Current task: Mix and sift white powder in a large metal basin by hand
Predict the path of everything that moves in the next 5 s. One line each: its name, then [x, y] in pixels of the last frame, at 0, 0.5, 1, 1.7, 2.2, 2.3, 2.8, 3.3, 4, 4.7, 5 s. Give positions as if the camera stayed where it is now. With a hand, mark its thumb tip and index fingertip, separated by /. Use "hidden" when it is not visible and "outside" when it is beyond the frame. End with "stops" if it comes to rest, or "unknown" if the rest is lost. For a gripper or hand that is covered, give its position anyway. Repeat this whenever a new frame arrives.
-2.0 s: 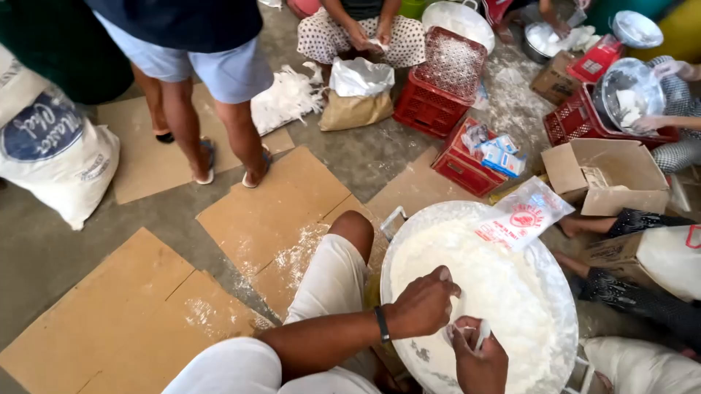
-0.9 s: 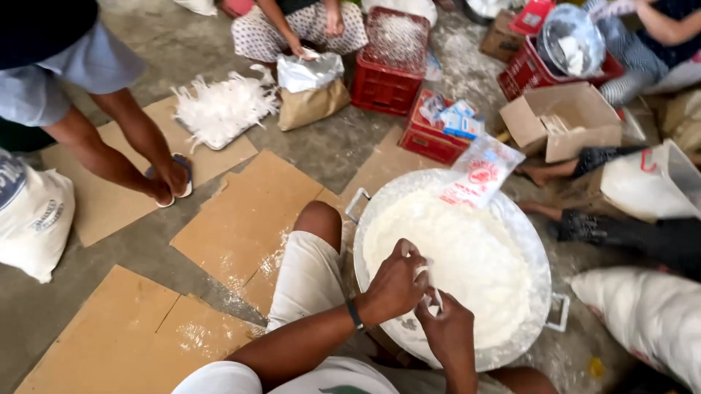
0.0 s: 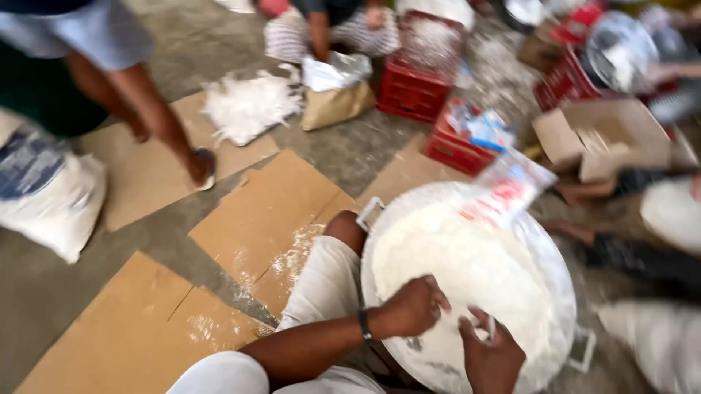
small white plastic spoon: [491, 326] [526, 329] [510, 305] [478, 280] [479, 307] [467, 304] [464, 303] [466, 287] [458, 283] [448, 284] [444, 285]
small clear plastic bag: [449, 315] [485, 306] [448, 286] [411, 269] [416, 276] [417, 281] [418, 272] [421, 278] [415, 276] [407, 279] [417, 278]
left hand: [434, 305]/[448, 313] [460, 305]/[474, 299] [439, 285]/[453, 277] [412, 274]/[418, 264] [409, 280]/[420, 269] [410, 280]/[419, 275] [412, 278]/[420, 261] [414, 284]/[421, 266] [411, 276]/[416, 267] [406, 280]/[412, 266] [409, 284]/[414, 268]
right hand: [465, 319]/[470, 309] [506, 321]/[509, 316] [488, 300]/[497, 302] [480, 288]/[481, 290] [480, 310]/[480, 306] [474, 313]/[475, 314] [471, 308]/[470, 309] [478, 302]/[474, 298] [475, 302]/[470, 295] [475, 305]/[478, 301] [465, 302]/[461, 292]

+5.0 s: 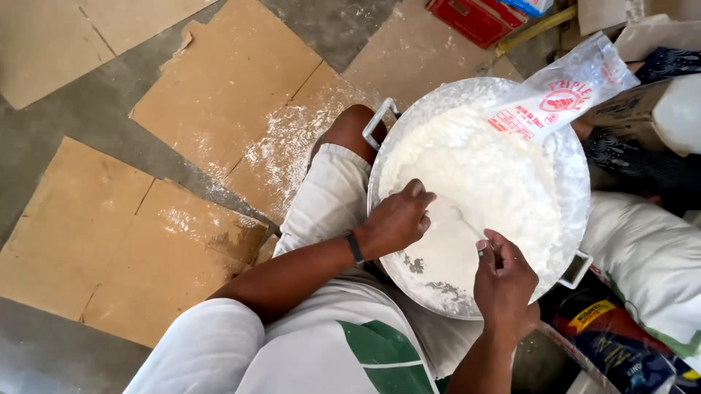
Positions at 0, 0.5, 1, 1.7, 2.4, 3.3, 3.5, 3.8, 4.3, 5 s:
small white plastic spoon: [469, 224] [491, 224] [479, 228] [472, 228] [463, 212] [469, 221] [487, 228] [455, 212] [487, 225] [479, 239]
right hand: [491, 248]/[487, 233] [496, 239]/[497, 238] [486, 251]/[482, 244] [479, 247]/[476, 242] [469, 231]/[467, 228] [479, 233]/[478, 228] [494, 246]/[491, 243] [462, 218]/[460, 215] [496, 244]/[493, 242] [487, 252]/[483, 249]

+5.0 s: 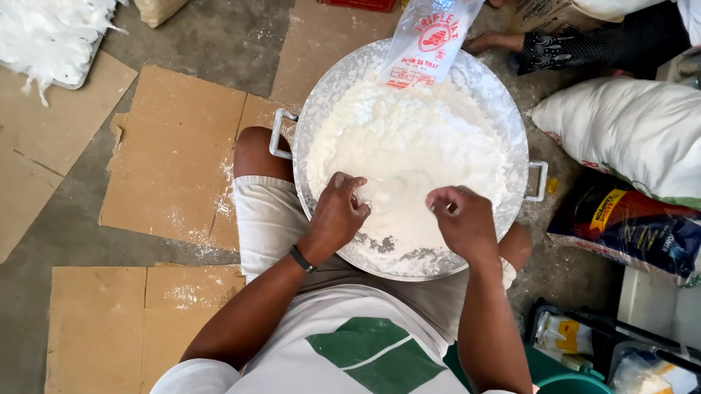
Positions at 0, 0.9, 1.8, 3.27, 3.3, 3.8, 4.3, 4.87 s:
small white plastic spoon: [419, 195] [425, 182] [419, 204] [426, 198] [423, 200] [426, 191] [425, 200] [429, 208]
right hand: [431, 204]/[428, 202] [439, 196]/[437, 196] [428, 214]/[427, 215] [435, 210]/[434, 211] [431, 211]/[431, 213] [437, 205]/[435, 203] [433, 215]/[433, 217] [438, 221]/[437, 223]

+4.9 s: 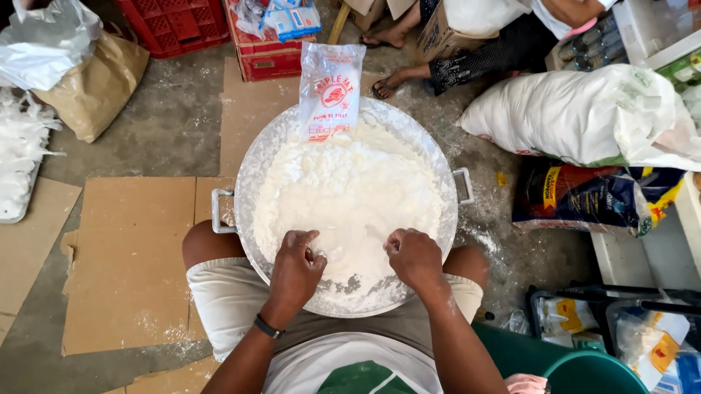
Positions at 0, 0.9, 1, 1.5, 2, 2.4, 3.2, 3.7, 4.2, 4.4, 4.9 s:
small white plastic spoon: [379, 238] [382, 233] [382, 236] [378, 230] [361, 240] [372, 213] [360, 218] [364, 228] [360, 234] [355, 242] [358, 240]
right hand: [389, 247]/[391, 249] [395, 244]/[394, 242] [395, 245]/[395, 244] [391, 241]/[393, 242] [374, 244]/[373, 243] [385, 226]/[387, 228] [369, 226]/[369, 228] [376, 239]/[378, 239] [374, 246]/[376, 246] stops

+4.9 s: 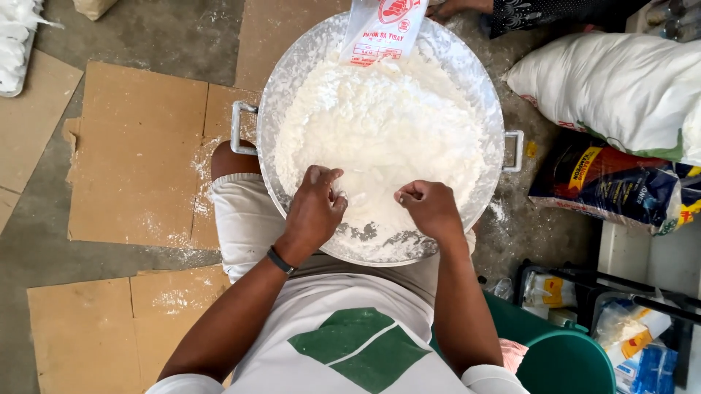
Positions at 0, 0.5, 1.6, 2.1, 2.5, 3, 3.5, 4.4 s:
small white plastic spoon: [387, 186] [400, 168] [376, 173] [368, 171] [386, 173] [404, 193] [404, 202] [403, 205]
right hand: [399, 198]/[399, 198] [407, 180]/[409, 183] [394, 188]/[392, 186] [381, 173]/[380, 173] [400, 187]/[401, 187] [417, 209]/[414, 207] [417, 225]/[413, 218] [411, 228]/[410, 223]

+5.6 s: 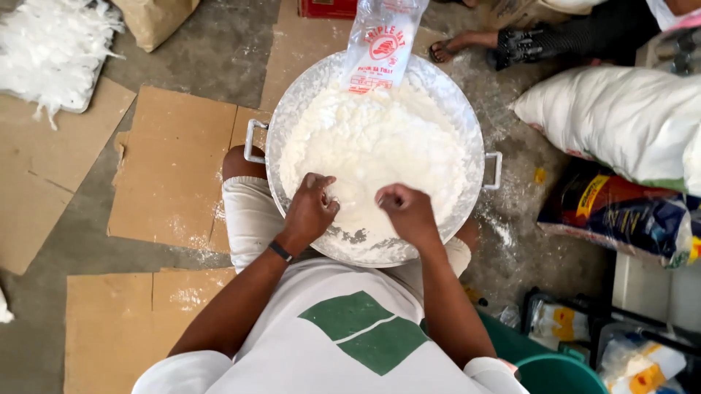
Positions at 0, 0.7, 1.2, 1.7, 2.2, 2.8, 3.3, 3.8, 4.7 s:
small white plastic spoon: [371, 197] [377, 156] [371, 181] [364, 208] [371, 188] [378, 165] [365, 193] [368, 188] [379, 195]
right hand: [379, 202]/[376, 197] [384, 156]/[381, 156] [373, 204]/[378, 204] [370, 216]/[370, 215] [380, 189]/[379, 192] [379, 175]/[380, 175] [375, 200]/[373, 200] [376, 187]/[375, 187] [383, 208]/[386, 208]

